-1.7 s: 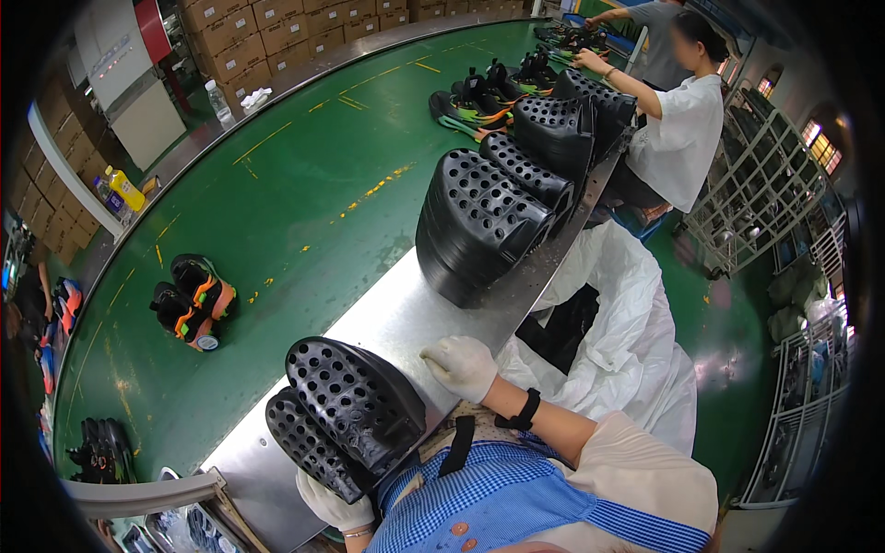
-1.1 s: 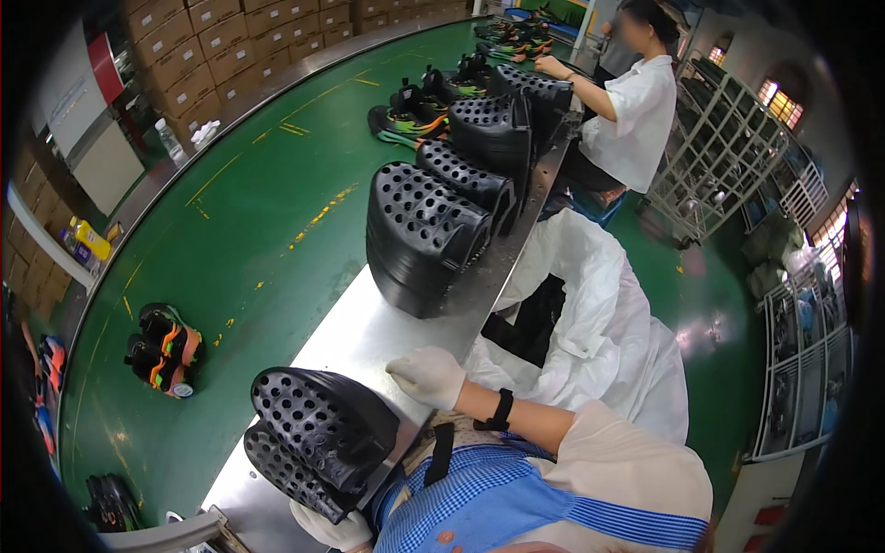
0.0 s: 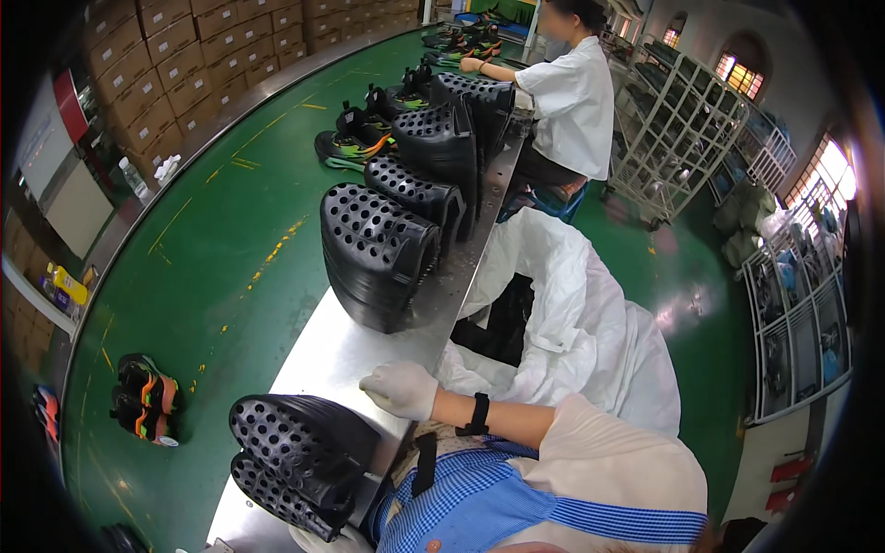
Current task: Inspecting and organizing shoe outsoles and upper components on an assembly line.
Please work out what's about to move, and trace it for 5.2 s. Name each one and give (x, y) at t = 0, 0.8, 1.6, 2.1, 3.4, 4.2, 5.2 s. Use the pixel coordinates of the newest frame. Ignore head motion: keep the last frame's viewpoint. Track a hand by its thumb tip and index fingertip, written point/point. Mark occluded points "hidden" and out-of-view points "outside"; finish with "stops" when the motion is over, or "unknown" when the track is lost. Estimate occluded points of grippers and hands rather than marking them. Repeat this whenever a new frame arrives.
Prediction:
left hand: (323, 512)/(306, 503) (329, 515)/(309, 506) (333, 512)/(307, 503) (331, 510)/(309, 503) (332, 501)/(311, 491) (335, 496)/(312, 486) (336, 488)/(311, 475)
right hand: (369, 393)/(375, 393) (373, 389)/(380, 388) (376, 385)/(381, 383) (377, 381)/(382, 381) (379, 373)/(384, 373) (381, 369)/(384, 367) (382, 363)/(384, 361)

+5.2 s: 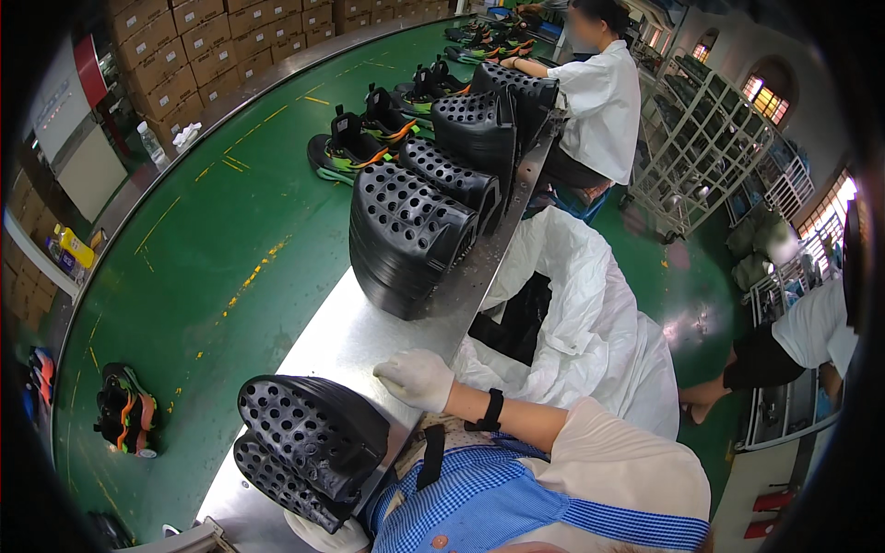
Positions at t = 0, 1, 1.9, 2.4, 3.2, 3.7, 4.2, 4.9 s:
left hand: (324, 502)/(300, 487) (325, 494)/(302, 483) (328, 487)/(303, 475) (325, 487)/(304, 481) (328, 481)/(305, 468) (329, 479)/(305, 469) (332, 477)/(308, 468) (333, 473)/(308, 462)
right hand: (384, 379)/(386, 377) (385, 370)/(387, 371) (387, 365)/(391, 366) (387, 365)/(391, 364) (389, 360)/(391, 359) (390, 357)/(393, 357) (391, 354)/(394, 354) (391, 350)/(394, 350)

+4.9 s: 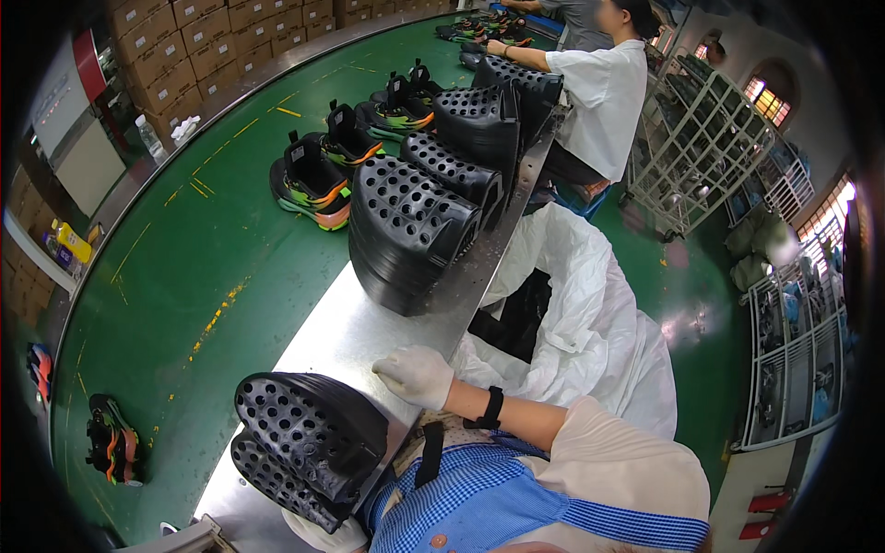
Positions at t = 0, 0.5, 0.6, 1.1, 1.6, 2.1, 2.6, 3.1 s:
left hand: (324, 498)/(298, 488) (325, 495)/(299, 485) (324, 494)/(300, 483) (325, 490)/(300, 483) (326, 489)/(299, 478) (324, 481)/(299, 471) stops
right hand: (383, 375)/(386, 375) (385, 372)/(388, 372) (385, 371)/(388, 371) (386, 367)/(388, 367) (386, 367)/(383, 363) (388, 363)/(385, 360) (389, 357)/(390, 357) unknown

